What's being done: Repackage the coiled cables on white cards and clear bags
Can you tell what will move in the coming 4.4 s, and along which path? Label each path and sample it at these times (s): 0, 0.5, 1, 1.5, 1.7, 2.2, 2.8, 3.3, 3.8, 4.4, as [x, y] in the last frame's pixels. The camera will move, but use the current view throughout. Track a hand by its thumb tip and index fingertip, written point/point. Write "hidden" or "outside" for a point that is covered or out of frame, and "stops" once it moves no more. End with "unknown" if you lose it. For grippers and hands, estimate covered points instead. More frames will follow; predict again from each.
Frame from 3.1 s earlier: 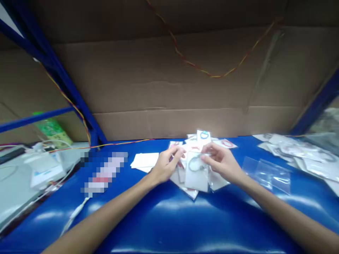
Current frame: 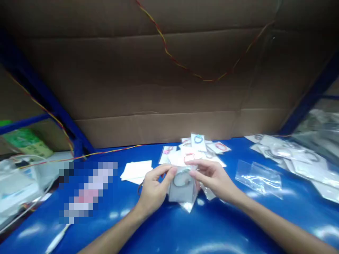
bagged grey coiled cable on white card: [182, 186] [184, 185] [184, 186] [186, 190] [185, 190] [183, 189] [186, 190] [185, 189] [181, 181] [180, 175]
left hand: [177, 169]/[180, 173] [175, 168]/[176, 172] [177, 167]/[174, 174] [179, 167]/[180, 171] [182, 169]/[180, 173] [181, 168]/[175, 173] [181, 170]/[178, 172] [180, 169]/[179, 170] [175, 164]/[171, 168] [169, 157]/[169, 161]
right hand: [189, 173]/[184, 165] [190, 170]/[187, 170] [189, 170]/[186, 169] [190, 171]/[186, 168] [189, 172]/[185, 169] [188, 171]/[188, 178] [189, 171]/[189, 174] [189, 171]/[191, 173] [189, 174]/[188, 175] [188, 174]/[190, 181]

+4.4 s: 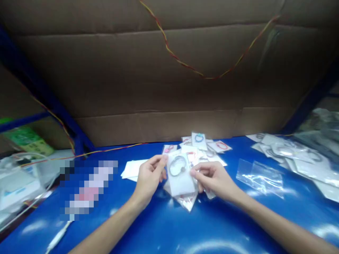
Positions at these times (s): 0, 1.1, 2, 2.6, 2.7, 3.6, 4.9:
bagged grey coiled cable on white card: [180, 174] [199, 155] stops
white backing card: [135, 169] [151, 165] [149, 156] [148, 149] [150, 148] [185, 161] [203, 162]
clear plastic bag: [263, 178] [263, 178] [261, 176] [251, 159] [250, 157] [195, 191] [184, 170]
left hand: [169, 156]/[170, 160] [154, 165]/[154, 160] [158, 162]/[163, 157] [144, 146]/[142, 137] [145, 146]/[143, 138] [177, 170]/[186, 162] [176, 158]/[174, 156]
right hand: [189, 172]/[190, 180] [206, 150]/[209, 156] [244, 166]/[243, 163] [243, 138]/[248, 145] [241, 137]/[248, 145] [205, 167]/[199, 167] [207, 158]/[203, 158]

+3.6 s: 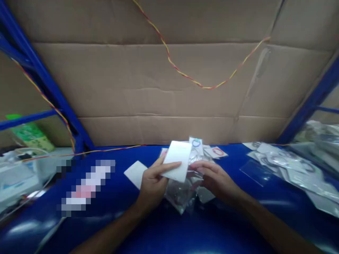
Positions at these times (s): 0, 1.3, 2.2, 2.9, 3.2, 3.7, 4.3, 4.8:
white backing card: [177, 161] [196, 163] [212, 170] [190, 175] [192, 162] [194, 161] [194, 163] [192, 166]
clear plastic bag: [184, 189] [177, 170] [185, 182] [180, 214] [184, 209] [185, 206] stops
left hand: [172, 172]/[181, 164] [171, 160]/[170, 158] [181, 171]/[179, 172] [187, 183]/[188, 181] [192, 183]/[191, 183] [192, 180]/[191, 176] [192, 182]/[191, 178] [195, 186]/[192, 178]
right hand: [198, 169]/[192, 169] [200, 161]/[198, 162] [213, 169]/[202, 158] [196, 169]/[194, 162] [200, 161]/[201, 154] [202, 161]/[209, 145] [202, 162]/[205, 153] [201, 165]/[201, 154]

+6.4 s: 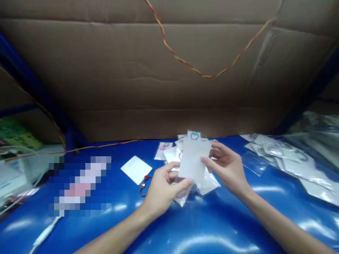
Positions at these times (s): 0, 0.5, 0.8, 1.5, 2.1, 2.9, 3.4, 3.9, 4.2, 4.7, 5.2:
white backing card: [194, 160] [189, 166] [185, 181] [183, 191] [184, 190] [185, 195] [194, 182] stops
clear plastic bag: [188, 196] [186, 194] [184, 190] [183, 191] [184, 190] [185, 195] [194, 182] stops
dark coiled cable with red ends: [144, 186] [144, 186] [144, 186] [144, 186] [144, 186] [144, 186] hidden hidden hidden hidden [158, 160]
left hand: [196, 180]/[189, 167] [193, 175]/[190, 170] [193, 173]/[191, 174] [191, 171]/[189, 174] [193, 173]/[191, 169] [188, 169]/[194, 176] [160, 161]/[164, 152] [151, 178]/[159, 170] [148, 175]/[160, 171] [147, 175]/[158, 172] [153, 159]/[161, 159]
right hand: [202, 158]/[203, 147] [198, 163]/[198, 143] [197, 166]/[192, 162] [193, 174]/[187, 170] [197, 170]/[189, 167] [189, 179]/[188, 173] [199, 163]/[200, 159] stops

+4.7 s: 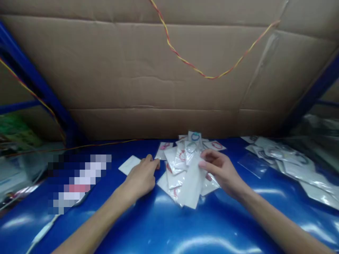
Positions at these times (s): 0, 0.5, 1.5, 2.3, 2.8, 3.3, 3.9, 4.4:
white backing card: [193, 181] [193, 181] [180, 190] [185, 191] [184, 188] [181, 188] [180, 196] [182, 195]
clear plastic bag: [193, 181] [193, 181] [180, 190] [185, 191] [184, 188] [181, 187] [180, 195] [182, 194]
dark coiled cable with red ends: hidden [158, 159] hidden [188, 165] [199, 165] [203, 169] [187, 164] [185, 164]
left hand: [147, 175]/[158, 172] [154, 158]/[161, 158] [183, 162]/[183, 168] [189, 171]/[185, 169] [185, 168]/[182, 166] [182, 164]/[175, 162] [188, 168]/[189, 173] [188, 170]/[188, 179]
right hand: [199, 164]/[200, 159] [199, 163]/[201, 159] [188, 178]/[188, 172] [190, 175]/[191, 168] [191, 171]/[190, 160] [201, 162]/[205, 162] [196, 166]/[190, 159] [193, 170]/[191, 167]

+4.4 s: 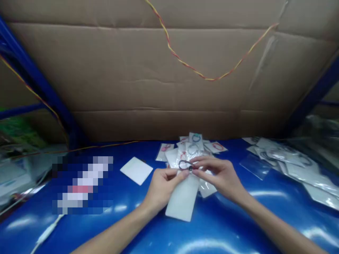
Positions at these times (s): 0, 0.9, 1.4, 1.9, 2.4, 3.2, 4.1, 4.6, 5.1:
dark coiled cable with red ends: [187, 166] [186, 165] [186, 163] [186, 164] [187, 170] hidden [195, 175] [192, 188] [193, 185]
left hand: [189, 172]/[189, 181] [190, 173]/[190, 177] [195, 184]/[192, 168] [195, 186]/[189, 170] [194, 183]/[190, 167] unknown
right hand: [195, 171]/[193, 168] [193, 173]/[191, 164] [195, 170]/[191, 167] [195, 169]/[192, 168] [189, 183]/[192, 184] [196, 170]/[187, 170] [197, 179]/[190, 169] [196, 193]/[189, 182] [193, 178]/[190, 182]

